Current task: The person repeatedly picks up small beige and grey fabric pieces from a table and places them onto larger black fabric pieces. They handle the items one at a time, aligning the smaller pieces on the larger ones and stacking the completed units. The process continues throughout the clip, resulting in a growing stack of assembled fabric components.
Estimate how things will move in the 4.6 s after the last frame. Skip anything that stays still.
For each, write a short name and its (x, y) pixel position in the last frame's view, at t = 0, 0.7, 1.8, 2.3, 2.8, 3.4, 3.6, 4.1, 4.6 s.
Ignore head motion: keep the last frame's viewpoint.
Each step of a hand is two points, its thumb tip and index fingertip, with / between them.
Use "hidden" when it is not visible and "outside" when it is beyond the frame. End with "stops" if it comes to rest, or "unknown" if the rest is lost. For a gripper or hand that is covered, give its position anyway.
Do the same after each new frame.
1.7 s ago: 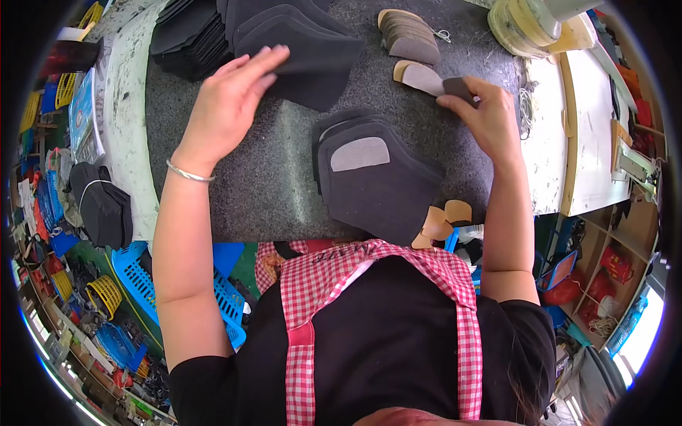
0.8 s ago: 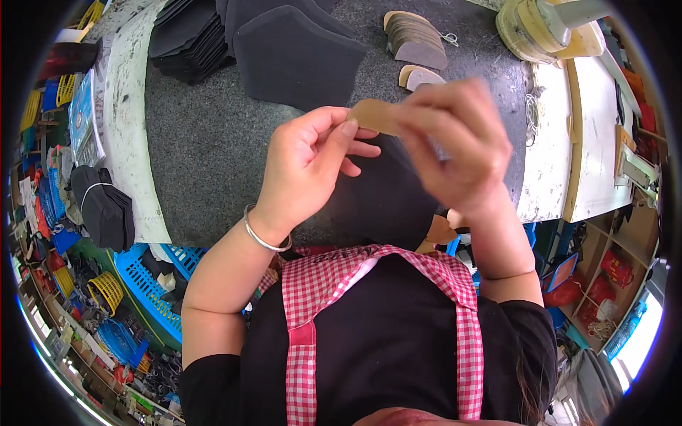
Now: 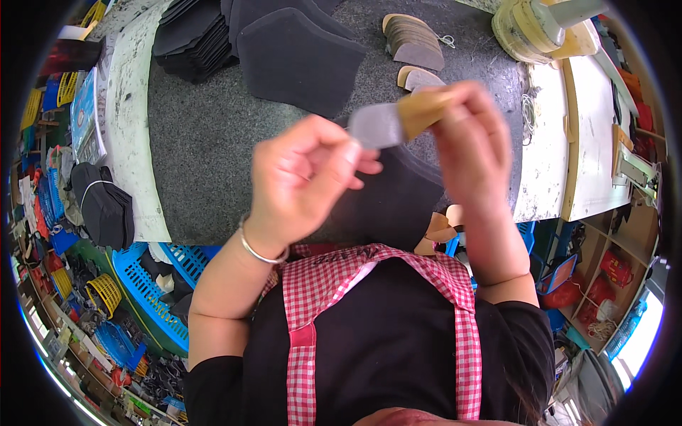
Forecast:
black fabric panel: (300, 62) (300, 62) (315, 77) (389, 184) (381, 207) stops
small grey fabric patch: (377, 126) (362, 166) (365, 161) hidden hidden hidden hidden hidden hidden
small grey fabric patch: (424, 79) (424, 79) (435, 106) (447, 107) (365, 148) (337, 142) (360, 171) (361, 157) (360, 159)
beige backing paper: (424, 111) (445, 212) (445, 212) (445, 212) hidden hidden hidden hidden hidden
beige backing paper: hidden hidden hidden hidden (363, 147) (452, 207) (228, 200) stops
left hand: (354, 145)/(357, 148) (347, 215)/(349, 206) (270, 104)/(298, 70) (359, 226)/(377, 204) (360, 165)/(367, 156) (315, 153)/(317, 167) (329, 173)/(331, 190) (356, 219)/(363, 196) (355, 220)/(364, 204)
right hand: (437, 103)/(437, 103) (373, 157)/(378, 153) (433, 104)/(441, 100) (455, 107)/(454, 99) (382, 165)/(381, 153) (465, 182)/(451, 161) (406, 177)/(400, 159) (389, 156)/(396, 169) (378, 160)/(402, 155)

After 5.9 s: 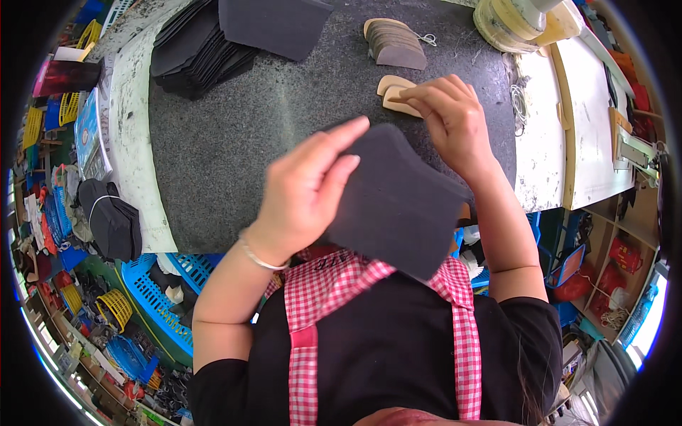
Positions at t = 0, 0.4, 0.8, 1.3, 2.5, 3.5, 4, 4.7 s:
black fabric panel: (394, 200) (376, 204) (376, 204) (376, 204) (376, 204) (376, 204) hidden hidden
black fabric panel: (275, 21) (275, 21) (275, 21) (275, 21) (275, 21) (287, 22) (372, 194) (372, 194)
small grey fabric patch: (405, 100) (370, 132) (361, 137) (366, 132) (375, 163) (359, 162) hidden hidden
small grey fabric patch: hidden hidden (404, 102) (404, 102) (404, 102) (403, 104) (385, 150) (358, 144)
beige backing paper: hidden (359, 134) (360, 136) (365, 129) (458, 215) hidden hidden hidden
beige backing paper: hidden hidden (404, 102) (404, 102) (404, 102) (403, 104) (383, 149) (355, 143)
left hand: (351, 162)/(360, 125) (354, 154)/(359, 151) (359, 158)/(362, 150) (360, 149)/(361, 149) (350, 219)/(358, 199) (252, 41)/(284, 14) (359, 192)/(361, 174) (367, 173)/(364, 160)
right hand: (414, 104)/(412, 95) (371, 143)/(372, 131) (370, 153)/(374, 143) (380, 154)/(379, 142) (394, 150)/(398, 149) (414, 109)/(423, 99) (401, 140)/(399, 128) (375, 159)/(380, 147)

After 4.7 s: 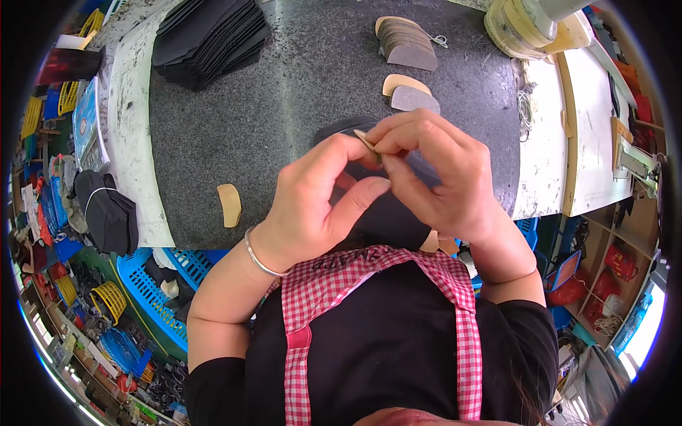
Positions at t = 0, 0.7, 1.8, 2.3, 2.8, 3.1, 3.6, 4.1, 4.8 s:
black fabric panel: hidden hidden hidden (279, 75) (267, 105) (260, 111) (378, 203) (384, 197) (384, 197)
small grey fabric patch: (368, 144) (381, 156) (366, 159) (366, 159) (366, 159) (366, 159) hidden hidden hidden
small grey fabric patch: (415, 100) (415, 100) (415, 100) (415, 100) (415, 100) (410, 99) (427, 97) (371, 132) (373, 139)
beige backing paper: hidden hidden hidden hidden hidden hidden hidden (368, 130) (393, 131)
left hand: (375, 175)/(372, 160) (363, 217)/(366, 202) (222, 18)/outside (235, 93)/(242, 68) (244, 59)/(221, 11) (224, 103)/(200, 91) (299, 126)/(305, 95) (368, 149)/(377, 144) (368, 148)/(367, 145)
right hand: (384, 160)/(390, 148) (408, 141)/(403, 133) (373, 158)/(399, 134) (372, 157)/(392, 134) (394, 137)/(413, 118) (412, 107)/(418, 86) (427, 90)/(428, 80) (383, 152)/(381, 137) (424, 126)/(420, 119)

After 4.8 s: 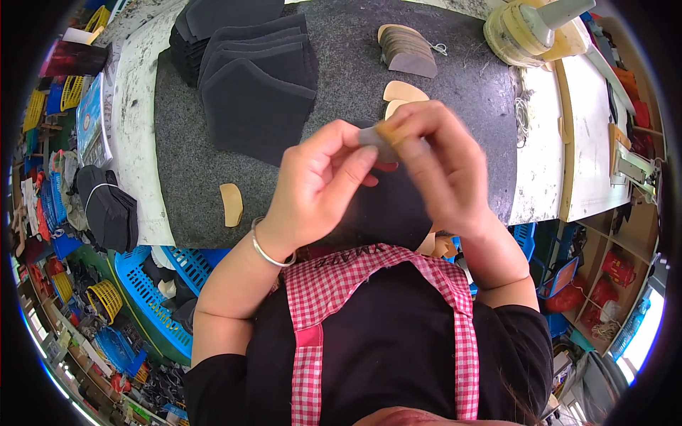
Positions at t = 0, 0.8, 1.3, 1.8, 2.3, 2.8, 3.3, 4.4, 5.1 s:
black fabric panel: (258, 110) (258, 110) (258, 110) (224, 118) (393, 188) stops
small grey fabric patch: (373, 142) (363, 166) (360, 165) (360, 165) hidden hidden hidden hidden hidden
small grey fabric patch: (399, 108) (399, 108) (399, 108) (405, 103) (422, 102) (399, 106) (395, 106) (384, 111) (370, 167)
beige backing paper: (392, 133) (441, 224) (441, 224) (441, 224) (441, 224) (441, 224) (441, 224) hidden hidden
beige backing paper: hidden (405, 112) (405, 112) (405, 102) (422, 102) (399, 107) (394, 106) (430, 193) hidden
left hand: (369, 151)/(367, 148) (349, 215)/(352, 203) (262, 117)/(225, 94) (189, 108)/(161, 78) (350, 196)/(349, 148) (380, 101)/(380, 104) (384, 108)/(389, 107) (380, 187)/(376, 152) (355, 210)/(360, 208)
right hand: (422, 130)/(419, 123) (381, 160)/(392, 161) (399, 114)/(426, 104) (411, 107)/(422, 96) (436, 97)/(433, 92) (417, 78)/(417, 66) (400, 110)/(398, 97) (410, 113)/(407, 105) (372, 168)/(402, 159)

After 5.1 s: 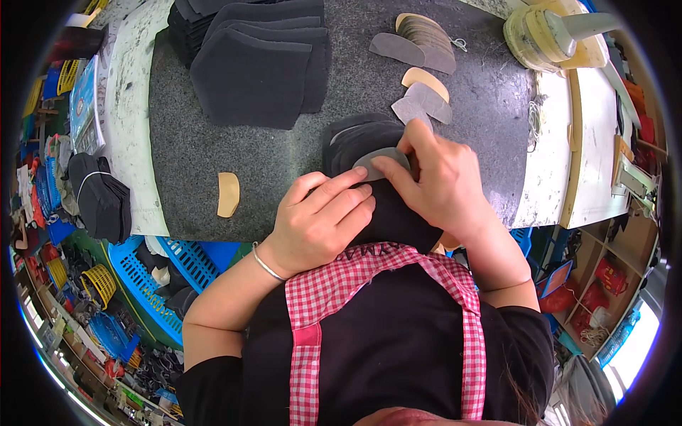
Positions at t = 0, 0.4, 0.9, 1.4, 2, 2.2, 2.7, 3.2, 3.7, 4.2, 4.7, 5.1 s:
black fabric panel: (250, 79) (250, 79) (237, 76) (409, 205) (409, 205) (409, 205) (409, 205) (409, 205) (409, 205) (409, 205) hidden hidden
black fabric panel: hidden hidden hidden (270, 72) (270, 72) (270, 72) (270, 72) (270, 72) (270, 72) (252, 72) (407, 203) (407, 203)
small grey fabric patch: (396, 49) (396, 49) (442, 45) (405, 114) (385, 131) (390, 131) (366, 136) (387, 171) (382, 166) (382, 166) hidden hidden
small grey fabric patch: hidden hidden hidden (433, 83) (433, 83) (433, 83) (433, 83) (433, 83) (433, 83) (471, 68) (408, 147) (379, 124)
beige backing paper: hidden hidden hidden (397, 113) (381, 126) (386, 128) (459, 261) hidden hidden hidden hidden hidden
beige backing paper: hidden hidden hidden hidden hidden hidden hidden hidden hidden hidden (404, 146) (377, 119)
left hand: (362, 207)/(367, 205) (278, 101)/(244, 76) (176, 94)/(165, 76) (384, 154)/(387, 133) (379, 154)/(390, 143) (385, 160)/(393, 147) (322, 131)/(332, 156) (358, 221)/(364, 212) (325, 145)/(309, 124) (195, 62)/(191, 46) (380, 161)/(380, 145) (374, 149)/(382, 139)
right hand: (382, 164)/(414, 156) (448, 115)/(465, 92) (445, 53)/(442, 42) (427, 117)/(421, 102) (399, 153)/(406, 146) (405, 148)/(410, 141) (457, 205)/(458, 178) (409, 159)/(415, 161) (421, 109)/(441, 91) (471, 70)/(474, 64) (416, 141)/(422, 130) (393, 154)/(405, 146)

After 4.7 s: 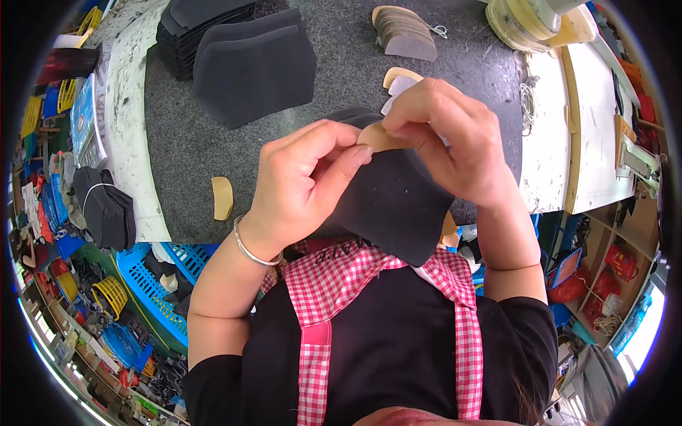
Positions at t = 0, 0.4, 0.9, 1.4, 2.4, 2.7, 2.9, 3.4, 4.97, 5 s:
black fabric panel: (256, 79) (256, 79) (256, 79) (256, 79) (251, 69) (299, 127) (392, 189) (379, 207) stops
small grey fabric patch: (384, 136) (356, 117) (364, 117) (399, 144) (375, 154) hidden hidden hidden hidden hidden
small grey fabric patch: (397, 113) (397, 113) (397, 113) (397, 113) (413, 107) (412, 100) (412, 94) (367, 129) (371, 150) (370, 145)
beige backing paper: (384, 136) (355, 112) (497, 124) hidden hidden hidden hidden hidden hidden hidden
beige backing paper: hidden hidden hidden hidden hidden hidden hidden (365, 127) (395, 140) (423, 129)
left hand: (362, 154)/(361, 138) (354, 142)/(362, 132) (335, 141)/(332, 141) (358, 209)/(365, 191) (219, 77)/(191, 69) (212, 103)/(203, 58) (363, 158)/(372, 128) (362, 150)/(367, 140) (364, 165)/(363, 166) (354, 158)/(357, 162)
right hand: (395, 130)/(398, 118) (374, 145)/(383, 135) (473, 115)/(459, 105) (422, 142)/(418, 139) (418, 105)/(427, 93) (436, 96)/(435, 84) (429, 98)/(424, 83) (381, 152)/(383, 138) (417, 136)/(418, 121) (444, 128)/(437, 112)

